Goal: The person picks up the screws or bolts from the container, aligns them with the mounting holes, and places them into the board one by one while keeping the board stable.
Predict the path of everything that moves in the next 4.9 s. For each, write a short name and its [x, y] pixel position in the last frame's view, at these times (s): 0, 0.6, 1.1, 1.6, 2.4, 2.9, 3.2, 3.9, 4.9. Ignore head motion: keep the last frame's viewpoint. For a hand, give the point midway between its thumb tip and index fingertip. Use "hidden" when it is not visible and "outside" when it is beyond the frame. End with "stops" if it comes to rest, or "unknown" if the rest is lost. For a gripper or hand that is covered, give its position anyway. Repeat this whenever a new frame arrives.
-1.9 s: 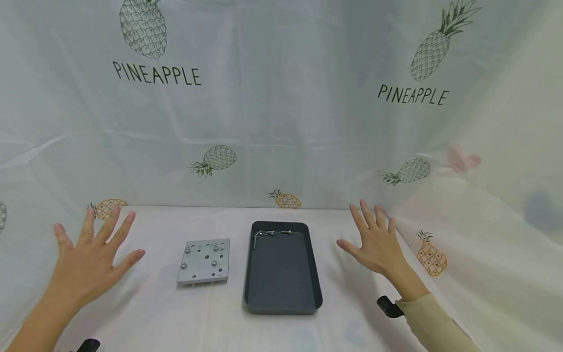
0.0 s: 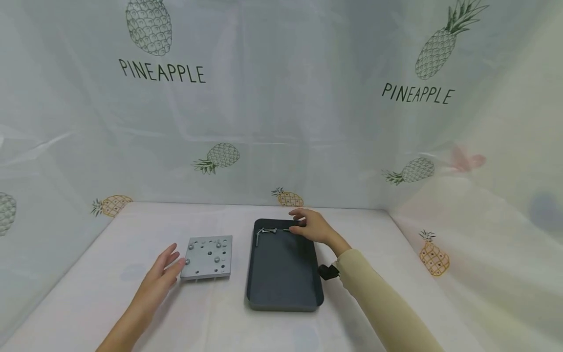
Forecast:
left hand: [176, 252] [183, 259] [185, 263] [185, 266] unknown
right hand: [291, 223] [287, 229] [287, 231] [292, 232] [293, 233] [292, 236] [291, 237] [286, 236] [279, 227]

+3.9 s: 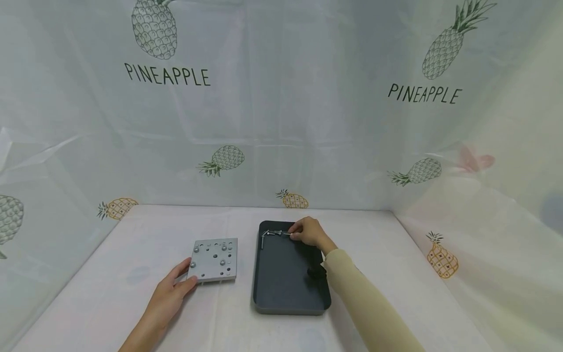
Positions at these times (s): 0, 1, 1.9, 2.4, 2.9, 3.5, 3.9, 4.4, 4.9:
silver bolt: [288, 234] [281, 227] [228, 228] [212, 235] [202, 240] [199, 244] stops
right hand: [291, 238] [284, 229] [228, 227] [210, 234] [200, 240] [195, 243] [194, 247] [209, 238] [257, 220]

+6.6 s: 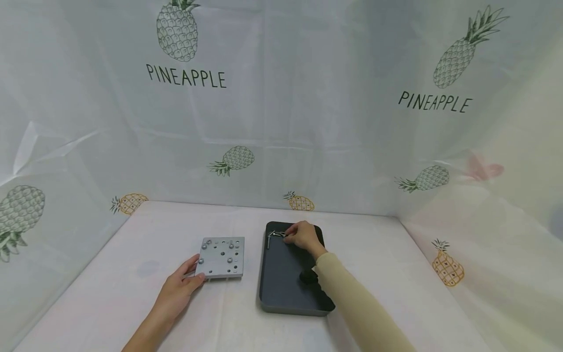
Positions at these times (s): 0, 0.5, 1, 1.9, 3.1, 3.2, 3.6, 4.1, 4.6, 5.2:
silver bolt: [281, 235] [282, 235] [282, 233] [267, 227] [230, 237] [229, 237] [225, 238] stops
right hand: [286, 240] [286, 239] [287, 238] [269, 230] [228, 235] [226, 235] [223, 237] [220, 241] [219, 243] [232, 234]

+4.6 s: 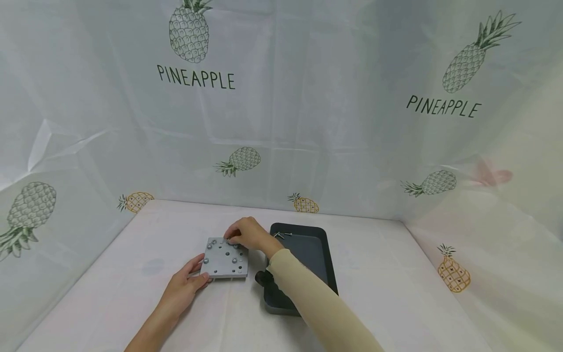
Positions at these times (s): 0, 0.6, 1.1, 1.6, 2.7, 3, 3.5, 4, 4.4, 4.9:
right hand: [225, 243] [238, 234] [272, 227] [278, 237] [275, 246] [276, 248] [277, 250] [279, 249] [281, 247] [284, 245]

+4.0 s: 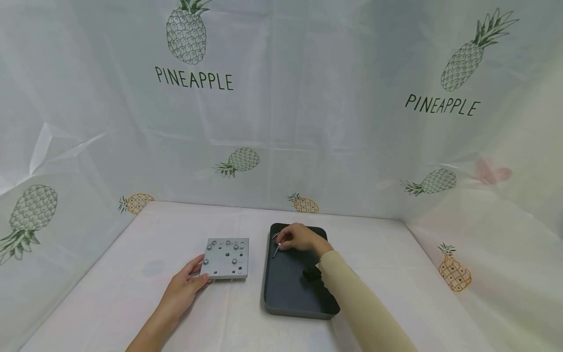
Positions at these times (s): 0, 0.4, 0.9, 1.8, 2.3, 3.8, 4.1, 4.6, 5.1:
silver bolt: [277, 250] [279, 249] [283, 246] [272, 237] [261, 235] [241, 238] stops
right hand: [279, 249] [281, 248] [284, 245] [273, 236] [261, 233] [240, 237] [240, 242] [241, 245] [254, 235]

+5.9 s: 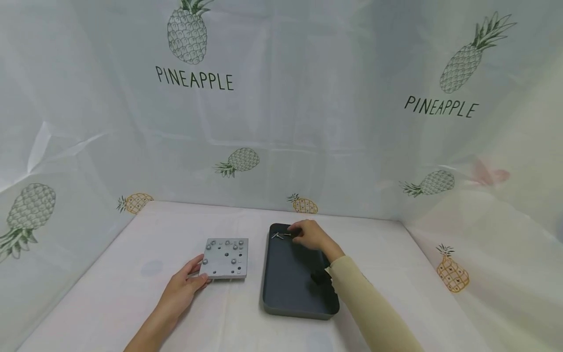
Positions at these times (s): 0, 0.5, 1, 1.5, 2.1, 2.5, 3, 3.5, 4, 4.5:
silver bolt: [286, 234] [286, 234] [285, 235] [283, 235] [284, 234] [285, 234] [285, 234] [273, 234] [255, 241] [240, 249]
right hand: [293, 238] [292, 239] [290, 240] [288, 239] [289, 239] [292, 236] [290, 236] [274, 235] [255, 242] [241, 249]

